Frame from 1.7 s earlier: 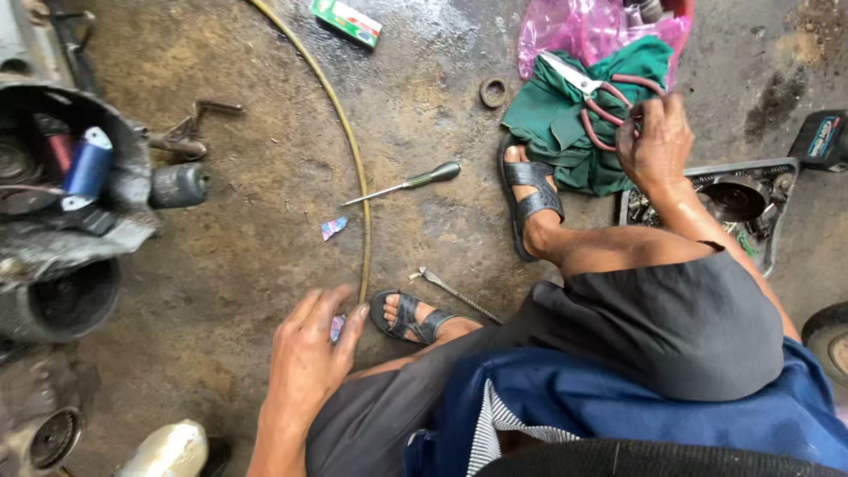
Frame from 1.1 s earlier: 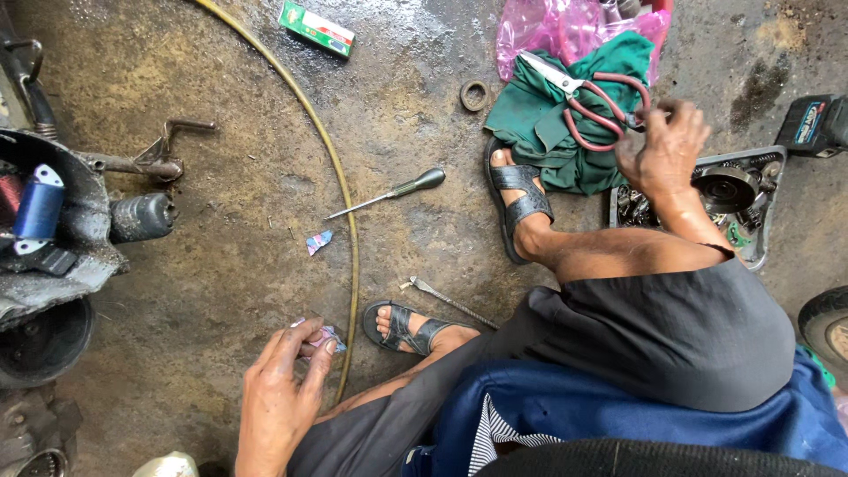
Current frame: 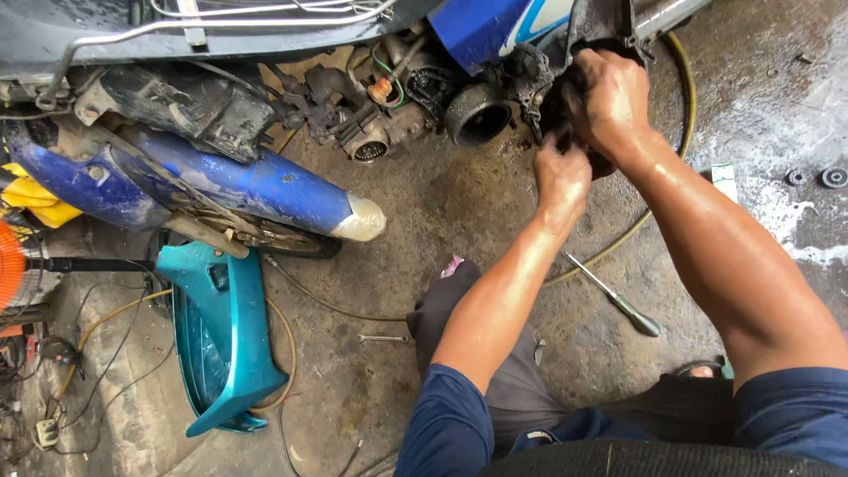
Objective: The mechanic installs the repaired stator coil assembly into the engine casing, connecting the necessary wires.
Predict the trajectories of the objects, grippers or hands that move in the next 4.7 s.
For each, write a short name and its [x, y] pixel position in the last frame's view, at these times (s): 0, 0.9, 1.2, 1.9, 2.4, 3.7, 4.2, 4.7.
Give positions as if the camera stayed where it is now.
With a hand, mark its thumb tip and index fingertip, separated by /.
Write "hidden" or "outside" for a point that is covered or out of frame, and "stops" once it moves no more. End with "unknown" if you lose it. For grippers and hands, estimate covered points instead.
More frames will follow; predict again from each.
blue stator coil: [582, 107] [558, 107] [557, 107] [561, 107] hidden [563, 108] stops
left hand: [580, 143]/[578, 115] [573, 113]/[571, 103] [572, 119]/[570, 105] [574, 119]/[577, 113] [559, 114]/[568, 108] [574, 115]/[583, 116] [582, 119]/[586, 120] [585, 122]/[581, 111]
right hand: [570, 85]/[589, 91] [568, 86]/[566, 77] [577, 79]/[595, 88] [581, 87]/[593, 80] [584, 72]/[579, 84] [585, 82]/[596, 83] [590, 72]/[588, 75] [586, 76]/[583, 81]

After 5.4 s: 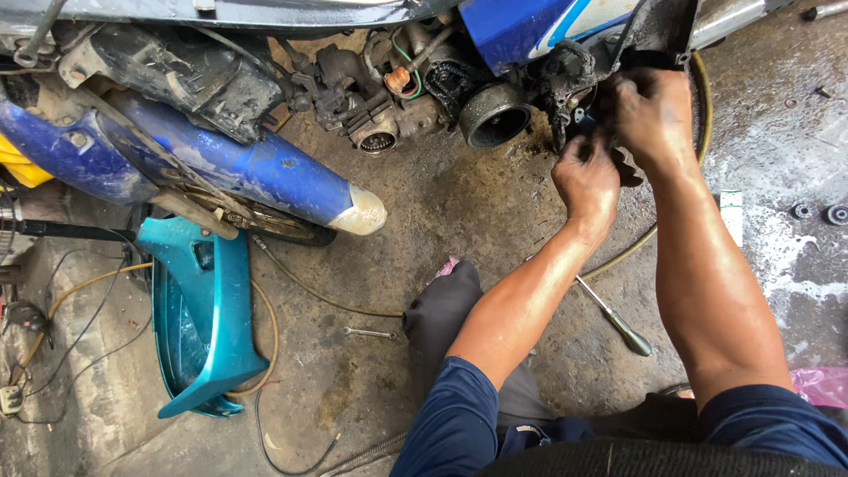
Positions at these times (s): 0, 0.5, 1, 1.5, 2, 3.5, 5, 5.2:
dark metal engine casing: [619, 80] [609, 83] [610, 87] [538, 63] [538, 63] [604, 93] [612, 85] [610, 86]
blue stator coil: [586, 119] [571, 114] [556, 110] [542, 105] [542, 105] hidden hidden hidden
left hand: [610, 135]/[611, 134] [611, 166]/[608, 131] [604, 169]/[598, 146] [578, 258]/[584, 246] [534, 273]/[539, 257] [597, 179]/[571, 142] [604, 129]/[599, 99] [606, 131]/[601, 100]
right hand: [618, 86]/[603, 99] [607, 92]/[624, 108] [607, 109]/[625, 110] outside/[763, 469] outside [617, 115]/[610, 99] [613, 110]/[605, 121] [614, 112]/[603, 111]

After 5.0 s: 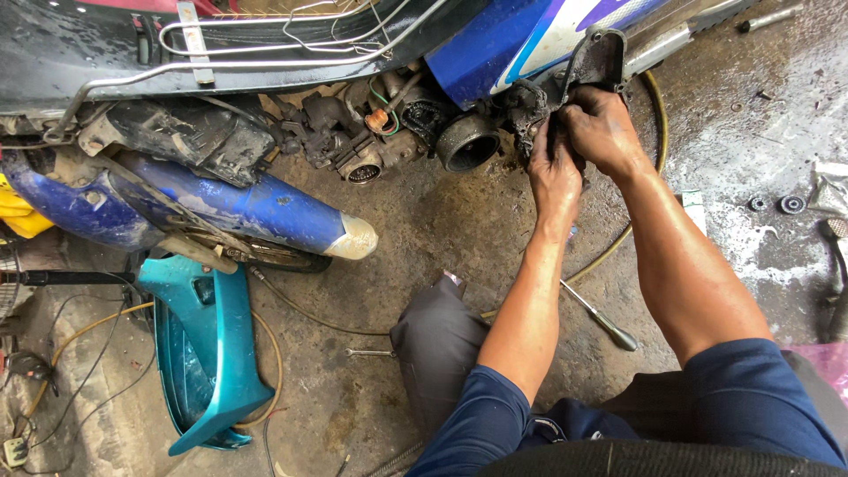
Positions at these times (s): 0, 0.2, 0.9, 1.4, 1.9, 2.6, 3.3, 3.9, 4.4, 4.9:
dark metal engine casing: [572, 95] [571, 96] [565, 95] [561, 95] [560, 92] [572, 87] [553, 86] [563, 94] [577, 87] [579, 86]
left hand: [563, 135]/[557, 110] [566, 137]/[559, 110] [562, 133]/[567, 109] [569, 139]/[560, 110] [556, 159]/[547, 129] [565, 126]/[562, 105] [566, 96]/[557, 113] [560, 121]/[561, 107] [552, 123]/[552, 100] [555, 122]/[552, 102]
right hand: [570, 119]/[564, 128] [571, 120]/[562, 120] [558, 111]/[555, 117] [563, 107]/[557, 105] [558, 114]/[564, 115] [573, 119]/[558, 111] [576, 124]/[554, 113] [569, 126]/[557, 127] [564, 104]/[560, 102] [565, 109]/[557, 104]

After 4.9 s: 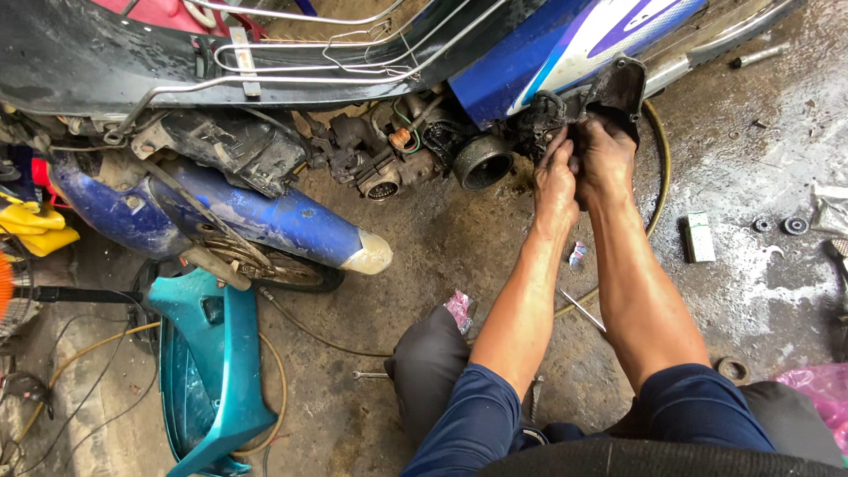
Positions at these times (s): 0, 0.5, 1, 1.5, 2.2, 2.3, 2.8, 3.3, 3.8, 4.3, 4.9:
dark metal engine casing: [590, 109] [592, 112] [601, 113] [596, 107] [609, 106] [611, 106] [613, 106] [612, 103] [609, 104] [606, 101] [605, 99]
left hand: [574, 133]/[571, 116] [568, 134]/[575, 121] [587, 115]/[594, 107] [577, 113]/[586, 108] [578, 138]/[586, 138] [582, 137]/[586, 127] [592, 131]/[590, 113] [591, 138]/[589, 116] [582, 135]/[585, 114] stops
right hand: [583, 123]/[575, 118] [585, 118]/[569, 136] [602, 104]/[582, 128] [574, 122]/[571, 117] [589, 123]/[584, 125] [589, 124]/[583, 124] [599, 126]/[584, 116] [602, 120]/[592, 118] [592, 116]/[588, 121] [588, 126]/[582, 123] [581, 120]/[581, 122]

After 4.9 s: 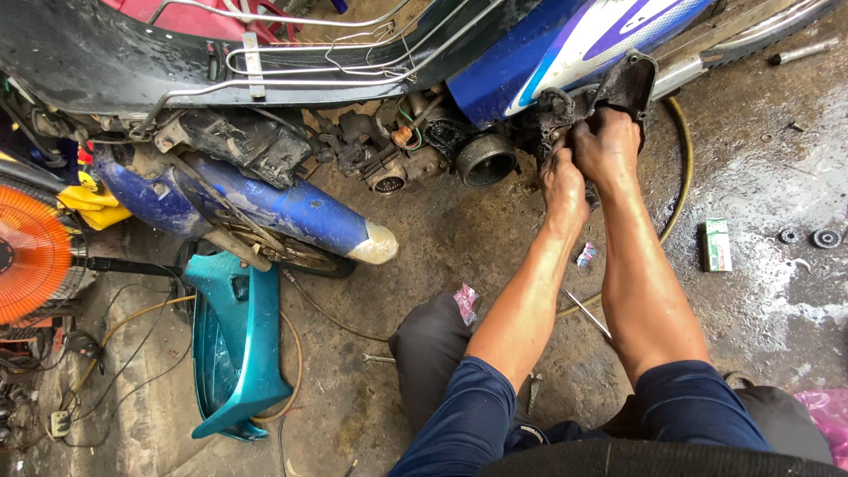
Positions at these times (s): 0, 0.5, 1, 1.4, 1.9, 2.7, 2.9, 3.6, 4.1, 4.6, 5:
dark metal engine casing: [599, 106] [593, 113] [596, 117] [599, 121] [608, 121] [604, 125] [598, 128] [580, 131] [573, 130] [570, 130] [573, 121]
left hand: [573, 143]/[578, 119] [570, 161]/[576, 143] [527, 209]/[536, 199] [481, 199]/[493, 192] [648, 75]/[649, 42] [669, 54]/[652, 54] [639, 52]/[631, 46] [592, 50]/[583, 46] [572, 60]/[557, 55] [507, 124]/[501, 99] [534, 209]/[536, 192]
right hand: [575, 127]/[576, 128] [570, 124]/[580, 122] [576, 139]/[598, 139] [573, 140]/[590, 142] [579, 125]/[582, 135] [620, 167]/[615, 177] [625, 162]/[622, 171] [621, 159]/[621, 169] [619, 161]/[622, 161] [578, 171]/[588, 174] [579, 161]/[579, 152]

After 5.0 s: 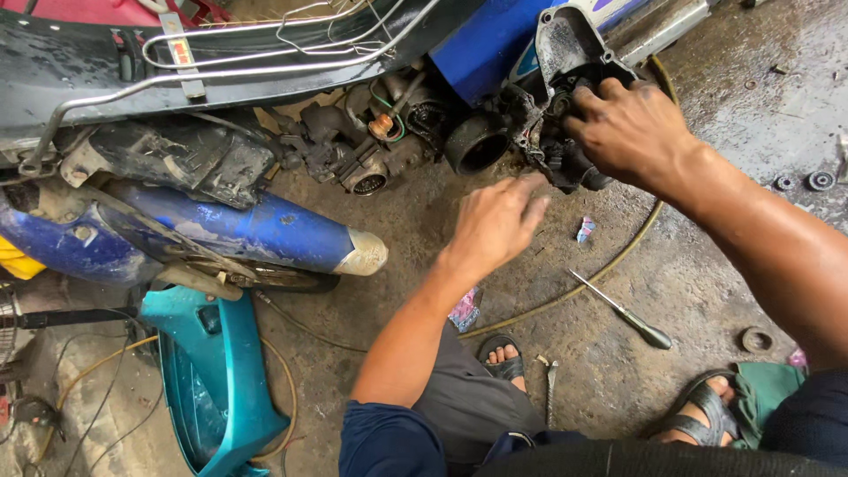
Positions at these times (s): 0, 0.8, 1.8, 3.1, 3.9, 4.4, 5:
dark metal engine casing: [572, 95] [564, 87] [559, 86] [570, 87] [573, 87] [581, 116] [591, 149]
left hand: [547, 202]/[544, 181] [569, 178]/[552, 116] [562, 175]/[544, 148] [556, 169]/[545, 112] [557, 120]/[553, 106] unknown
right hand: [585, 140]/[581, 129] [592, 133]/[580, 111] [562, 122]/[557, 106] [572, 117]/[559, 88] [567, 116]/[561, 94] [623, 189]/[656, 195] [544, 233]/[541, 227]

